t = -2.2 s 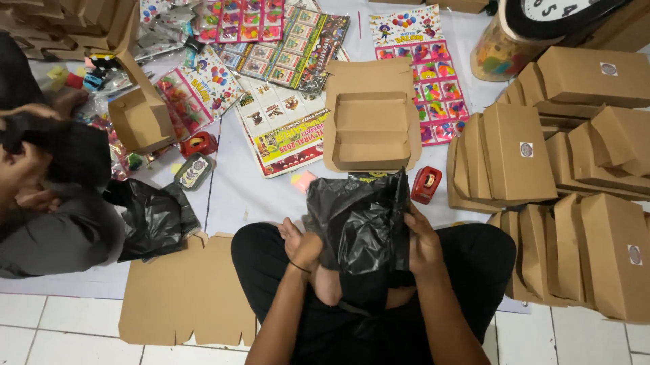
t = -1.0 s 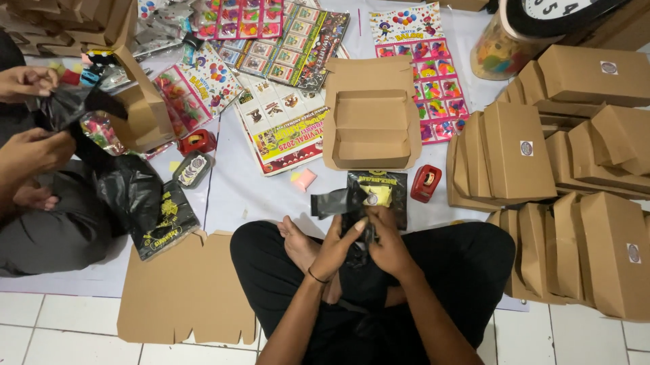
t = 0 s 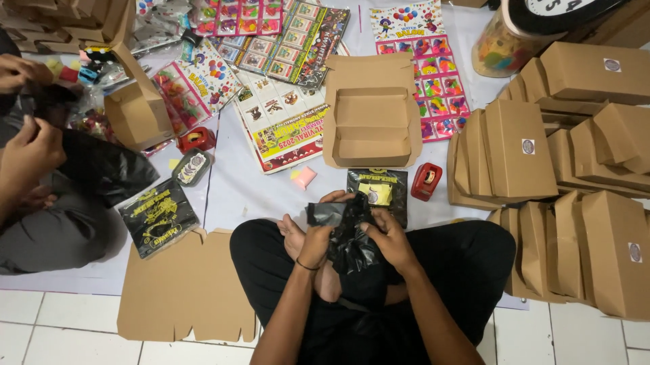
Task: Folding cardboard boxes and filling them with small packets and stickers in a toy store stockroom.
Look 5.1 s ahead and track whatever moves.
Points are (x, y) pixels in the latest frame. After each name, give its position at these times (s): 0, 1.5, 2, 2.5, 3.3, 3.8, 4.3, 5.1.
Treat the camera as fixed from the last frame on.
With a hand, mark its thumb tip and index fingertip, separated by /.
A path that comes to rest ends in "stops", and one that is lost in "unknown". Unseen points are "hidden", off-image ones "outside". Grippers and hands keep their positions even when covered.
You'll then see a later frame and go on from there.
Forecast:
black plastic bag: (347, 231) (367, 212) (358, 215) (354, 221) (373, 219) (390, 220) (388, 220) (379, 206)
brown cardboard box with lid: (373, 126) (373, 126) (373, 126) (373, 126) (373, 126) (373, 127) (373, 125) (389, 175)
left hand: (344, 209)/(345, 188) (344, 227)/(344, 218) (354, 220)/(355, 210) (355, 224)/(353, 213) (351, 181)/(344, 181) (339, 145)/(325, 153) (336, 152)/(330, 152) (355, 234)/(346, 199)
right hand: (360, 223)/(362, 215) (382, 202)/(391, 188) (365, 218)/(365, 206) (361, 218)/(360, 203) (383, 209)/(382, 198) (394, 213)/(393, 206) (394, 213)/(391, 205) (387, 194)/(390, 182)

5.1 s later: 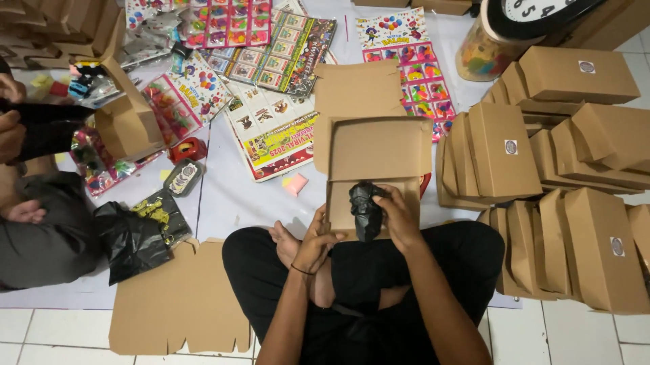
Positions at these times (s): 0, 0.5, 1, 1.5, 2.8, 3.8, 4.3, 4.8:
black plastic bag: (365, 209) (358, 213) (348, 194) (348, 194) (348, 194) (348, 194) hidden hidden
brown cardboard box with lid: (374, 178) (371, 183) (343, 160) (356, 175) (365, 214) stops
left hand: (344, 237)/(335, 204) (337, 241)/(329, 210) (319, 228)/(308, 197) (320, 226)/(304, 195) (305, 202)/(278, 221) (309, 207)/(318, 197) (314, 205)/(313, 191) (312, 195)/(319, 206)
right hand: (374, 197)/(377, 186) (365, 200)/(376, 191) (395, 189)/(402, 173) (398, 211)/(407, 181) (409, 208)/(409, 194) (434, 206)/(406, 189) (411, 207)/(402, 195) (410, 206)/(402, 198)

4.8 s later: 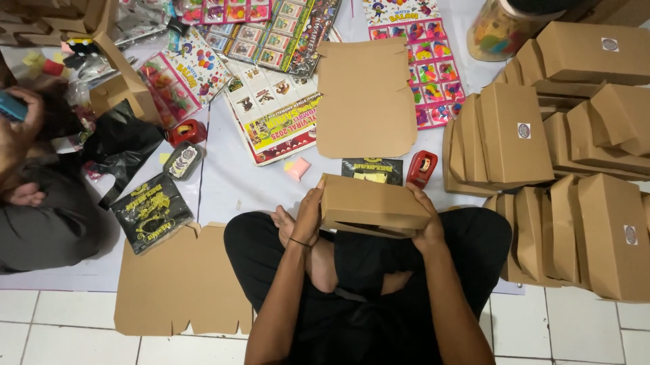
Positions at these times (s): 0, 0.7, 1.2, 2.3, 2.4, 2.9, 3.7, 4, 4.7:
brown cardboard box with lid: (373, 206) (374, 200) (373, 195) (367, 187) (363, 185) (359, 183) (356, 180) (355, 176) (353, 174)
left hand: (318, 181)/(325, 193) (330, 189)/(332, 187) (333, 190)/(324, 179) (327, 191)/(323, 179) (326, 191)/(319, 176) (331, 195)/(310, 174) (331, 195)/(307, 172) stops
right hand: (420, 194)/(411, 185) (421, 196)/(421, 179) (424, 187)/(423, 175) (397, 201)/(412, 167) (396, 204)/(409, 167) (406, 196)/(411, 172) (402, 193)/(401, 196) stops

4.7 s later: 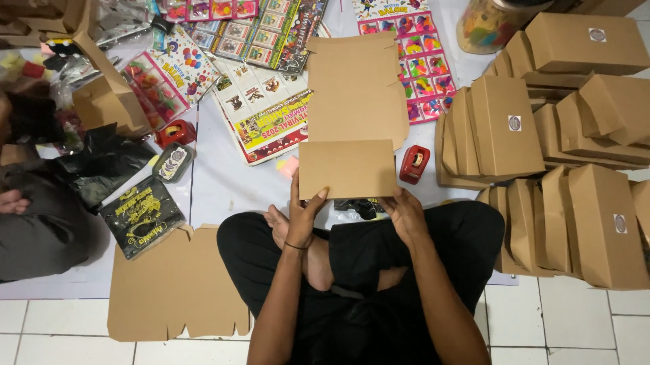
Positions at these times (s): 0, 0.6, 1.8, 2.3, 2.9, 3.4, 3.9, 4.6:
brown cardboard box with lid: (347, 169) (334, 164) (339, 166) stops
right hand: (398, 185)/(391, 188) (422, 175)/(422, 180) (413, 171)/(415, 170) (416, 172)/(417, 172) (417, 172)/(420, 170) (419, 172)/(421, 170) (417, 176)/(433, 180) (416, 179)/(432, 181)

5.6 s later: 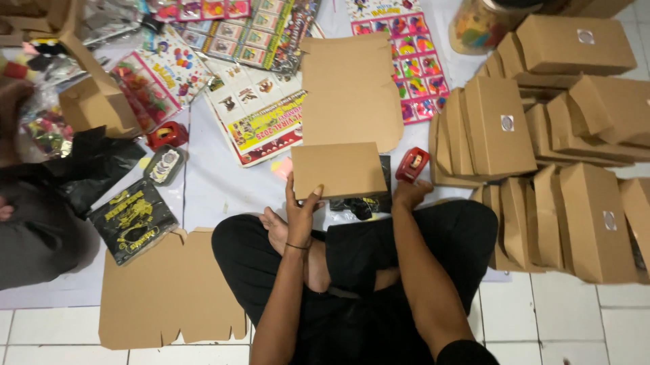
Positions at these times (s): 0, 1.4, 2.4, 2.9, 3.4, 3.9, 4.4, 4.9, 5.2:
brown cardboard box with lid: (338, 171) (359, 199) (327, 203) (332, 206) (342, 201) (343, 203) (346, 210) stops
left hand: (319, 188)/(290, 174) (344, 198)/(331, 183) (307, 190)/(314, 186) (311, 193)/(312, 183) (327, 181)/(312, 161) (339, 162)/(333, 142) (346, 170)/(346, 165) stops
right hand: (406, 179)/(423, 181) (384, 186)/(399, 139) (362, 194)/(367, 167) (352, 197)/(373, 158) (340, 208)/(370, 159) (337, 213)/(372, 159) (337, 205)/(368, 157) (334, 205)/(359, 160) (336, 204)/(358, 159)

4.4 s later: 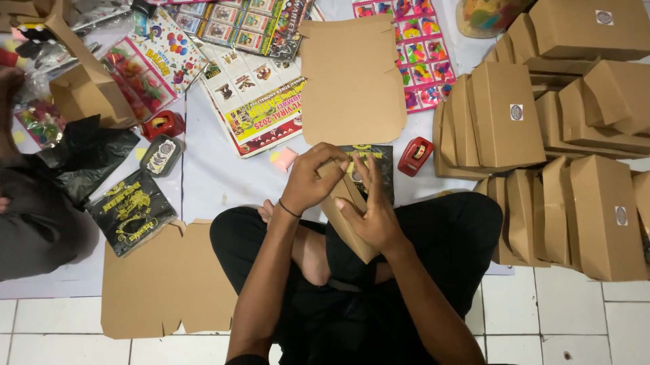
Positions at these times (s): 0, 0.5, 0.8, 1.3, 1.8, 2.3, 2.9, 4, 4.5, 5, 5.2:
brown cardboard box with lid: (347, 208) (346, 210) (346, 210) (350, 212) (350, 215) (351, 213) (341, 202) (333, 202) (334, 207) (336, 201) (341, 197)
left hand: (347, 166)/(348, 162) (346, 166)/(349, 160) (345, 165)/(351, 160) (342, 166)/(347, 161) (344, 167)/(348, 164) (340, 157)/(344, 149) (297, 139)/(308, 139) (282, 144)/(296, 157) (285, 144)/(297, 155) (285, 142)/(299, 153) (290, 139)/(305, 145)
right hand: (338, 203)/(371, 154) (335, 202)/(360, 156) (336, 202)/(360, 156) (362, 178)/(378, 148) (351, 169)/(350, 159) (361, 162)/(359, 161) (375, 214)/(375, 179) (371, 219)/(374, 182) (366, 218)/(361, 195) (344, 237)/(379, 182) (354, 224)/(385, 181)

